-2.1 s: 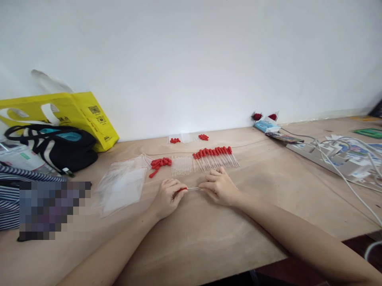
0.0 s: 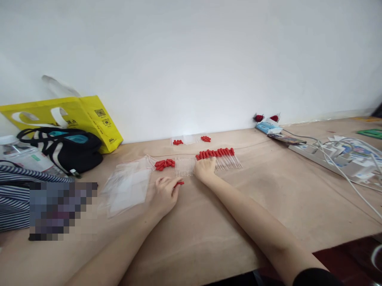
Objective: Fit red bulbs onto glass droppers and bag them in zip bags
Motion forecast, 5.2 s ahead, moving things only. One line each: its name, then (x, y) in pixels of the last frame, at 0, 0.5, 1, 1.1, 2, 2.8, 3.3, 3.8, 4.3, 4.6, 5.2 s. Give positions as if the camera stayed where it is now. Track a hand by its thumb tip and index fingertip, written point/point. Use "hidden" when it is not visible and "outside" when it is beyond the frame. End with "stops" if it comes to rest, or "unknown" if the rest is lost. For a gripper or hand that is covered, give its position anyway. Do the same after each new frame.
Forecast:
red rubber bulb: (180, 183) (191, 195) (191, 190) (190, 188) (188, 191) (193, 198) (190, 189) (198, 155) stops
glass dropper tube: (194, 168) (210, 184) (208, 184) (208, 182) (201, 191) (203, 196) (202, 190) (201, 164) hidden hidden hidden
left hand: (177, 185)/(183, 181) (193, 196)/(197, 192) (193, 191)/(195, 191) (192, 189)/(194, 189) (192, 191)/(193, 193) (196, 199)/(198, 201) (190, 188)/(192, 182) (174, 183)/(172, 174) (175, 183)/(174, 178) stops
right hand: (200, 166)/(200, 169) (217, 184)/(219, 183) (212, 185)/(212, 186) (212, 184)/(213, 185) (207, 193)/(208, 197) (206, 194)/(204, 198) (208, 189)/(204, 188) (200, 163)/(200, 162) (198, 164)/(198, 165) (196, 165)/(198, 167) (200, 168)/(201, 169)

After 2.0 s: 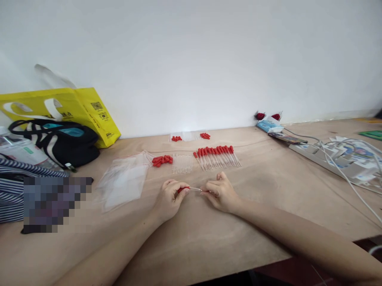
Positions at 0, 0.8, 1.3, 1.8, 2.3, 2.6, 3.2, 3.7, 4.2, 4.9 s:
red rubber bulb: (184, 189) (189, 196) (186, 187) (196, 152) stops
glass dropper tube: (198, 189) (199, 194) (198, 187) (199, 161) hidden hidden hidden (199, 163) stops
red rubber bulb: hidden hidden hidden hidden hidden hidden hidden hidden (170, 157) (177, 187)
glass dropper tube: hidden hidden hidden hidden hidden (190, 165) (190, 168) (203, 184) (200, 182) (203, 183)
left hand: (188, 189)/(189, 190) (192, 196)/(194, 199) (186, 185)/(189, 180) (171, 180)/(168, 171) (171, 180)/(171, 175) (171, 180)/(171, 175) (172, 180)/(171, 177) (167, 163)/(173, 160) (169, 162)/(174, 163) (178, 189)/(179, 183)
right hand: (203, 191)/(204, 195) (202, 192)/(200, 195) (205, 187)/(201, 186) (198, 160)/(198, 159) (196, 161)/(196, 162) (194, 162)/(196, 164) (197, 165)/(198, 166) (210, 185)/(214, 187) (201, 184)/(200, 181) (205, 184)/(203, 180)

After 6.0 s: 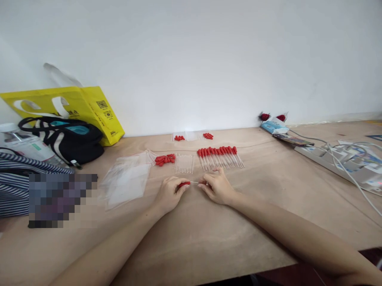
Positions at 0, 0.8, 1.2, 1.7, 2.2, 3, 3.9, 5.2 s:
red rubber bulb: (184, 184) (185, 189) (184, 192) (177, 184) (183, 167) (194, 155) stops
glass dropper tube: (198, 183) (196, 188) (195, 189) (194, 182) (196, 174) (196, 164) stops
glass dropper tube: hidden hidden hidden hidden hidden hidden (193, 168) (204, 181)
left hand: (188, 186)/(190, 184) (189, 190)/(191, 192) (190, 191)/(191, 194) (183, 184)/(188, 184) (180, 178)/(175, 162) (179, 180)/(178, 172) (169, 166)/(171, 162) (172, 157)/(171, 158)
right hand: (201, 185)/(201, 186) (199, 187)/(197, 190) (197, 188)/(195, 192) (203, 187)/(197, 180) (203, 177)/(200, 176) (196, 163)/(197, 165) (201, 167)/(203, 168) (212, 183)/(214, 183)

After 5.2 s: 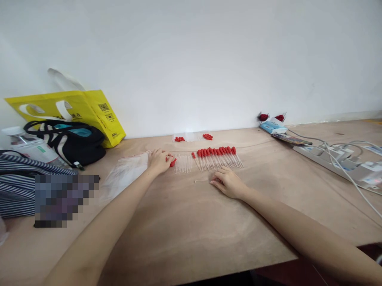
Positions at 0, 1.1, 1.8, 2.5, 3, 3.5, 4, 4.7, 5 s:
red rubber bulb: hidden (185, 186) (184, 186) (185, 190) (187, 193) (189, 192) (188, 191) (195, 155) (195, 155)
glass dropper tube: (204, 181) (202, 184) (196, 185) (195, 189) (197, 191) (200, 192) (200, 189) (197, 163) (197, 163)
left hand: (173, 158)/(172, 159) (185, 186)/(189, 185) (187, 186)/(190, 187) (188, 189)/(190, 192) (191, 192)/(193, 194) (188, 194)/(191, 192) (188, 193)/(189, 189) (184, 189)/(186, 180) (184, 189)/(186, 180)
right hand: (212, 183)/(214, 183) (207, 183)/(205, 182) (203, 188)/(200, 188) (204, 190)/(198, 191) (200, 190)/(197, 192) (202, 193)/(199, 190) (204, 189)/(202, 189) (198, 161)/(199, 160) (195, 162)/(197, 163)

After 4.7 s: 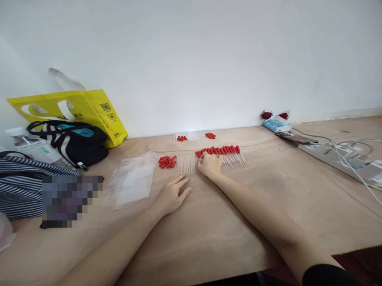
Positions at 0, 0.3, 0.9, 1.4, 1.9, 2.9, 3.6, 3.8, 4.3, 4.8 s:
red rubber bulb: hidden hidden hidden hidden (168, 163) (193, 187) (191, 185) (189, 186) (191, 192) (193, 196)
glass dropper tube: hidden hidden (192, 164) (203, 179) (205, 187) (202, 186) (201, 185) (200, 188) (202, 191) (203, 193)
left hand: (189, 188)/(190, 179) (189, 188)/(190, 179) (188, 187)/(188, 178) (168, 173)/(167, 167) (169, 165)/(167, 164) (192, 189)/(197, 185) (191, 187)/(195, 186) (191, 186)/(194, 188) (194, 192)/(196, 194) (196, 196)/(199, 198)
right hand: (202, 160)/(203, 159) (199, 161)/(200, 162) (195, 164)/(198, 167) (212, 180)/(215, 182) (215, 187)/(214, 184) (209, 187)/(206, 186) (210, 189)/(206, 189) (207, 193)/(205, 193) (213, 191)/(205, 193) (209, 192)/(206, 195)

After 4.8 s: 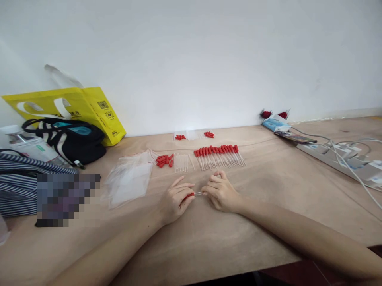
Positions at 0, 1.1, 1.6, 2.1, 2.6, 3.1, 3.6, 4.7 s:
red rubber bulb: (189, 195) (193, 153) stops
glass dropper tube: (199, 193) (196, 161) (196, 162) stops
red rubber bulb: hidden hidden hidden hidden (170, 163) (181, 178) (187, 190) (185, 187)
glass dropper tube: hidden hidden hidden (188, 165) (203, 187) (201, 186) (199, 187) (197, 189)
left hand: (192, 196)/(196, 198) (187, 190)/(186, 179) (186, 190)/(187, 179) (184, 188)/(185, 180) (171, 167)/(169, 166) (178, 180)/(178, 180) (189, 192)/(193, 186) (188, 187)/(191, 187)
right hand: (206, 192)/(203, 194) (197, 158)/(198, 157) (193, 160)/(195, 161) (194, 162)/(195, 163) (212, 188)/(215, 189) (210, 189)/(209, 185) (206, 190)/(202, 188) (205, 195)/(199, 192)

